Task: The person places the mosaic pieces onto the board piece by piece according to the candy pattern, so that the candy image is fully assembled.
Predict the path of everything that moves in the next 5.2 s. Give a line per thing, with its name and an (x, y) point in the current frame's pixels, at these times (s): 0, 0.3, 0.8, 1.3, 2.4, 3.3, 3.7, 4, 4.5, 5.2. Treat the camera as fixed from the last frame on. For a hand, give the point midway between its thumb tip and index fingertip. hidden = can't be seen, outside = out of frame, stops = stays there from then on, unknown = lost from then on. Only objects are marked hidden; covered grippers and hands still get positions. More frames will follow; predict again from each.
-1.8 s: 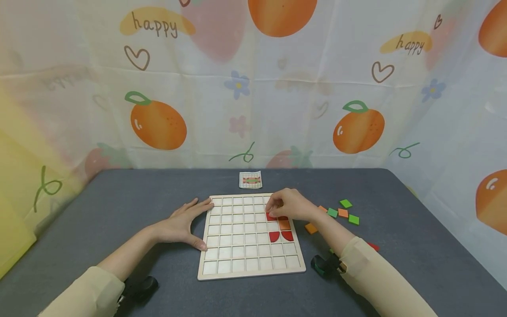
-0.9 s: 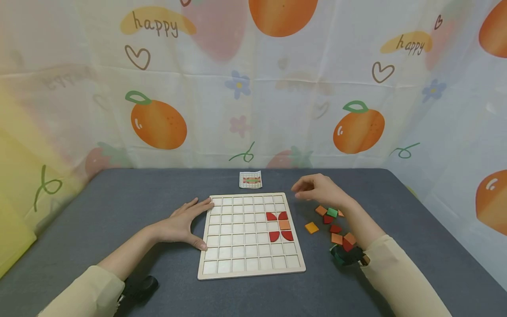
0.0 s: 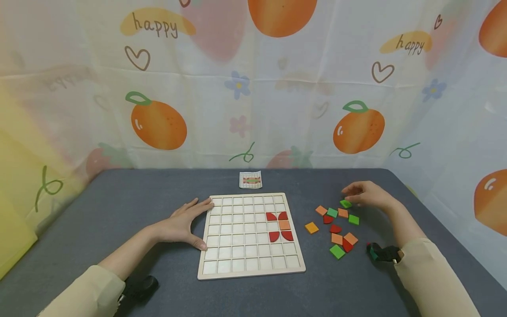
light green square tile: (345, 203) (345, 203) (346, 203) (347, 203) (324, 194) (281, 213) (273, 220) (273, 223) stops
right hand: (336, 196) (336, 199) (337, 202) (339, 203) (318, 191) (275, 209) (267, 216) (266, 219) stops

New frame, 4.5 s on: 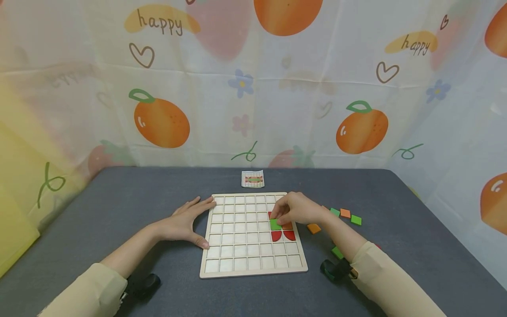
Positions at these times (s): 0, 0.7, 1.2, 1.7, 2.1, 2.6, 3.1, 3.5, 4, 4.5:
right hand: (269, 221) (269, 222) (267, 216) (280, 202) (296, 192) (325, 191) (348, 209) (350, 218) stops

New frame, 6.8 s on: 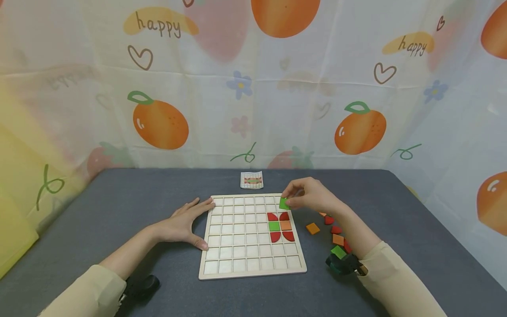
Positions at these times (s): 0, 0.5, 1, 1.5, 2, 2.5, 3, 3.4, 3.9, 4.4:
light green square tile: (284, 203) (266, 213) (263, 224) stops
right hand: (279, 201) (261, 209) (258, 220) (258, 223) (257, 223) (262, 213) (280, 201) (298, 197) (320, 200) (325, 209)

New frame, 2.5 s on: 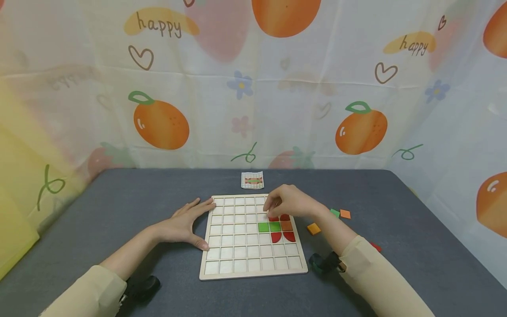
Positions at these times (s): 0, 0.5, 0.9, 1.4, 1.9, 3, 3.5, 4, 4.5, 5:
teal green square tile: (335, 213) (335, 213) (335, 213) (335, 213) (335, 213) (334, 212) (334, 210) (326, 202) (298, 201) (274, 210)
right hand: (263, 213) (281, 202) (299, 198) (320, 200) (326, 209) (326, 212) (326, 207) (317, 198) (291, 197) (267, 207)

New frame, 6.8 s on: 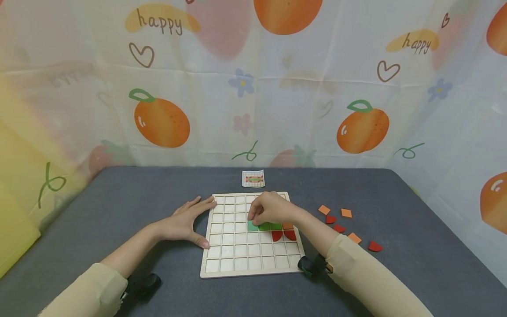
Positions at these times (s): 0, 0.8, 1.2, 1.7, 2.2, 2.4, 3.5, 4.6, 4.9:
light green square tile: (340, 251) (340, 251) (340, 251) (340, 251) (340, 251) (340, 251) (336, 250) (315, 232) (302, 227)
right hand: (247, 222) (251, 212) (266, 206) (291, 205) (316, 222) (326, 237) (331, 250) (310, 232) (296, 226)

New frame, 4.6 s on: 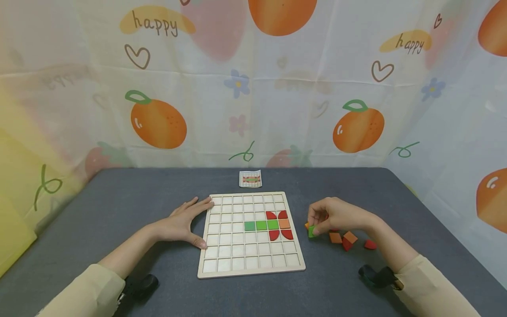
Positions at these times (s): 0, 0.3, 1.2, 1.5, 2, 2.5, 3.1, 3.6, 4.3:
light green square tile: (311, 231) (298, 226) (251, 216) (238, 218) (238, 225) stops
right hand: (307, 231) (292, 225) (246, 213) (233, 215) (232, 220) (233, 222) (234, 224) (234, 218) (256, 201)

